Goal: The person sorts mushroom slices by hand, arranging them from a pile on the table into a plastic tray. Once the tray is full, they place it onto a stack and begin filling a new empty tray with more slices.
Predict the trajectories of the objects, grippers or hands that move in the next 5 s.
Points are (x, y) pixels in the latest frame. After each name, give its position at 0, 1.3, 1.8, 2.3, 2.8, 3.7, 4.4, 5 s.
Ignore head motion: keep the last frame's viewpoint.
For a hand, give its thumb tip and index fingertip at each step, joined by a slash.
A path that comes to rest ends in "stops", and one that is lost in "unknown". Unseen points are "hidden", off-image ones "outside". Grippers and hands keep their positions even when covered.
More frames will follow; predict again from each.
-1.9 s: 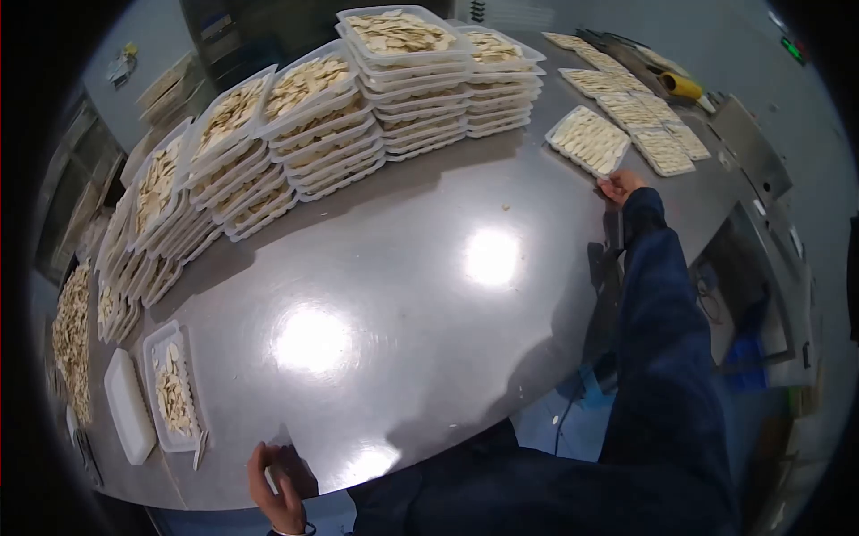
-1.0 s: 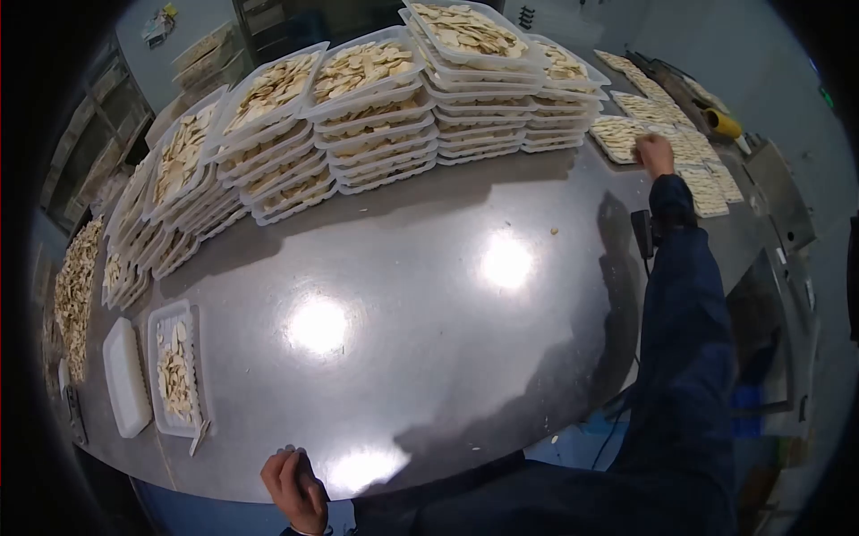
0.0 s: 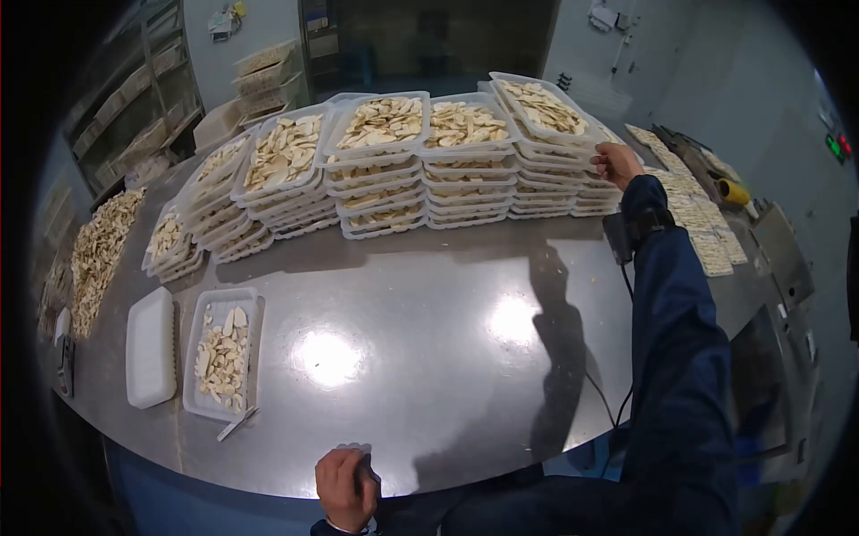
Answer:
clear plastic tray: (542, 110) (467, 391) (425, 386) (435, 402) (559, 392) stops
clear plastic tray: (538, 126) (471, 395) (542, 373) (616, 280) (689, 203) (153, 364) stops
large heap of mushroom slices: (542, 107) (470, 389) (429, 384) (437, 399) (566, 395) stops
smaller heap of mushroom slices: hidden hidden (557, 357) (598, 282) (676, 284) stops
left hand: (361, 473)/(359, 456) (365, 398)/(370, 401) (322, 410)/(321, 414) (350, 428)/(348, 431) (443, 451)/(407, 401) (100, 368)/(89, 361) (175, 386)/(153, 353) (399, 500)/(385, 461)
right hand: (596, 144)/(595, 151) (552, 340)/(546, 343) (588, 325)/(584, 327) (689, 290)/(688, 289) (761, 280)/(755, 275) (722, 356)/(716, 332) (711, 370)/(706, 354) (685, 398)/(681, 364)

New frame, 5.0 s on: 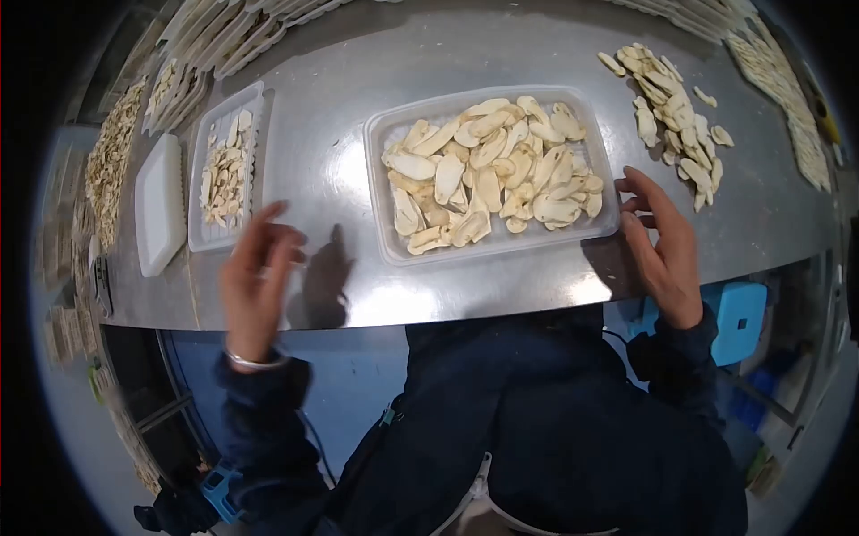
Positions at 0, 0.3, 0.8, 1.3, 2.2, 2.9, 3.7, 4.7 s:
clear plastic tray: (491, 174) (490, 170) (460, 65) (435, 29) (503, 303) (498, 222) (535, 221) (535, 221)
large heap of mushroom slices: (490, 170) (491, 166) (471, 78) (460, 113) (468, 98) stops
left hand: (289, 240)/(285, 206) (387, 221)/(377, 190) (354, 107)/(345, 100) (327, 45)/(323, 36) (386, 333)/(377, 274) (390, 142)/(375, 139) (557, 161)/(560, 156) (567, 121)/(551, 100)
right hand: (629, 218)/(629, 174) (617, 198)/(615, 174) (642, 179)/(641, 137) (662, 214)/(662, 179) (617, 260)/(614, 212) (616, 235)/(625, 182) (617, 234)/(626, 188) (617, 241)/(632, 194)

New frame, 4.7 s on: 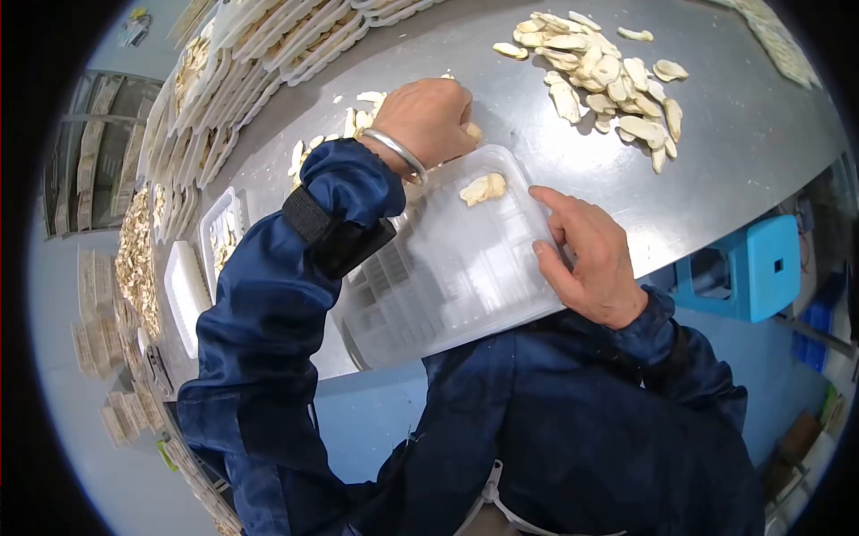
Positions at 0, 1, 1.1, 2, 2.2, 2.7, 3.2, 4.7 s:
yellow-brown mushroom slice: (471, 131) (492, 204) stops
oblong pale mushroom slice: hidden hidden hidden hidden hidden hidden (389, 190) (509, 252)
left hand: (470, 138)/(450, 123) (442, 141)/(432, 122) (423, 120)/(405, 110) (484, 233)/(488, 223) (489, 231)/(492, 217) (379, 147)/(373, 127) (422, 190)/(423, 181) (423, 105)/(428, 91)

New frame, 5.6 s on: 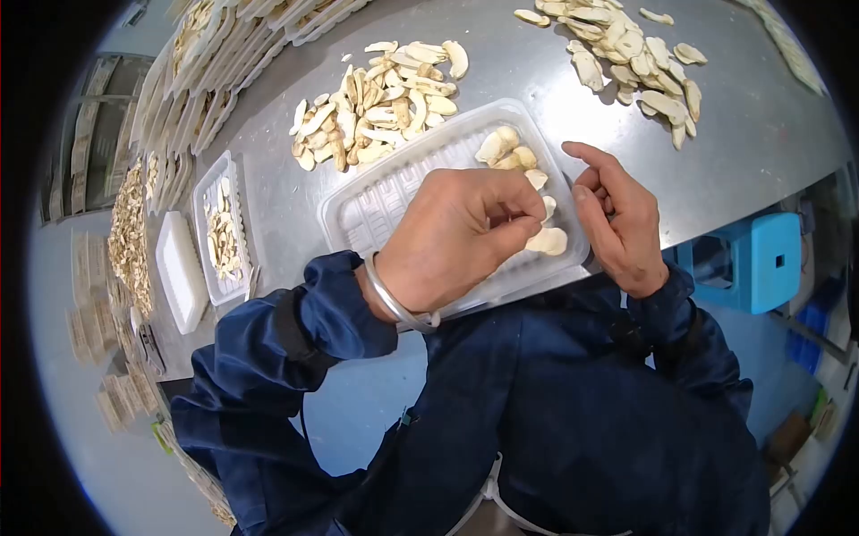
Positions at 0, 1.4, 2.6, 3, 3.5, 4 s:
curved cream mushroom slice: hidden (480, 67) (493, 263) stops
tapered white mushroom slice: hidden hidden hidden hidden (391, 72) (486, 237)
left hand: (532, 226)/(534, 224) (468, 71)/(450, 63) (391, 99)/(395, 86) (415, 86)/(420, 72) (413, 68)/(410, 60) (464, 237)/(455, 234)

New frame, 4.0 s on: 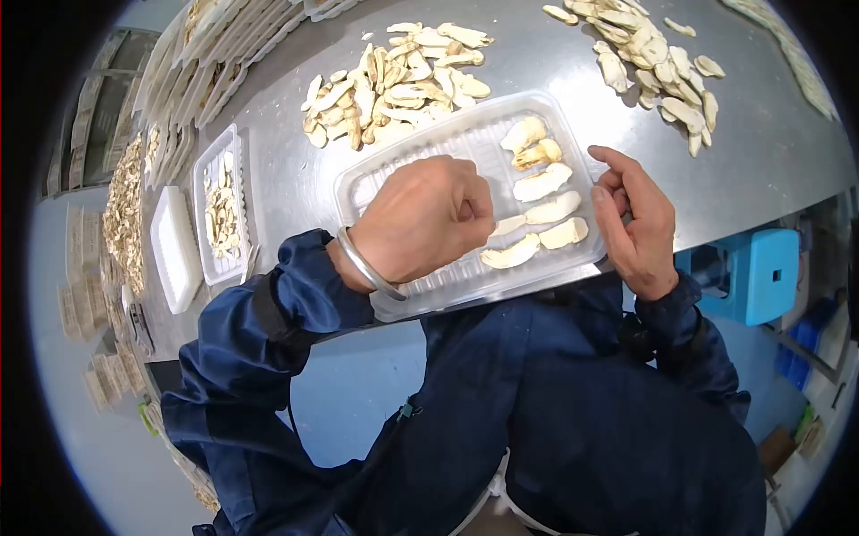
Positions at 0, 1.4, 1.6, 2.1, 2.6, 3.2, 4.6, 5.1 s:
left hand: (483, 225)/(474, 221) (450, 58)/(437, 53) (448, 52)/(439, 49) (465, 205)/(464, 199) (474, 212)/(463, 207) (426, 35)/(422, 25) (409, 37)/(405, 25) (430, 34)/(430, 29)

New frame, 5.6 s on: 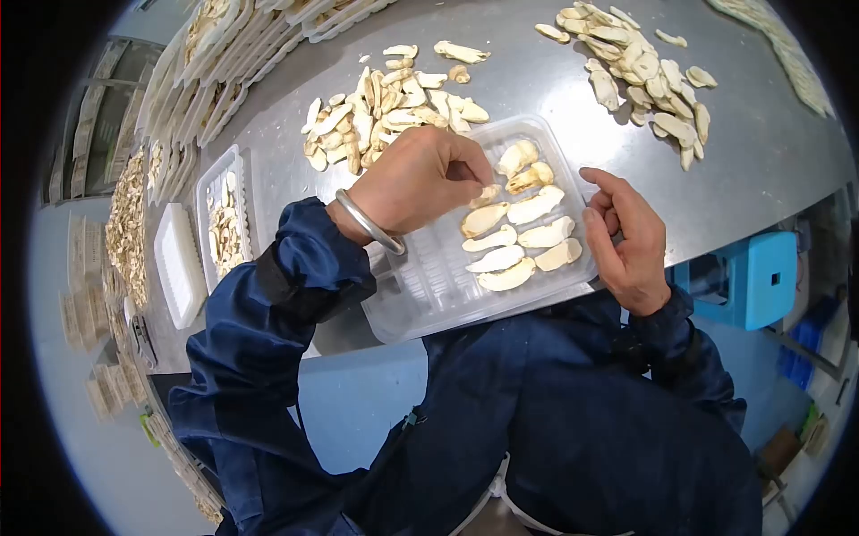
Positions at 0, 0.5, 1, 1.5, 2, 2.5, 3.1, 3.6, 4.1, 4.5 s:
small mushroom slice: hidden hidden hidden (395, 65) (439, 133) (468, 138) (502, 146) stops
small slender mushroom slice: hidden hidden hidden hidden hidden hidden hidden (416, 114) (468, 160) (464, 162)
left hand: (474, 189)/(481, 184) (375, 62)/(379, 51) (391, 66)/(388, 58) (386, 71)/(381, 65) (442, 142)/(432, 124) (498, 149)/(484, 137) (390, 81)/(381, 69) (423, 121)/(411, 105) (461, 168)/(452, 149) (354, 88)/(353, 80)

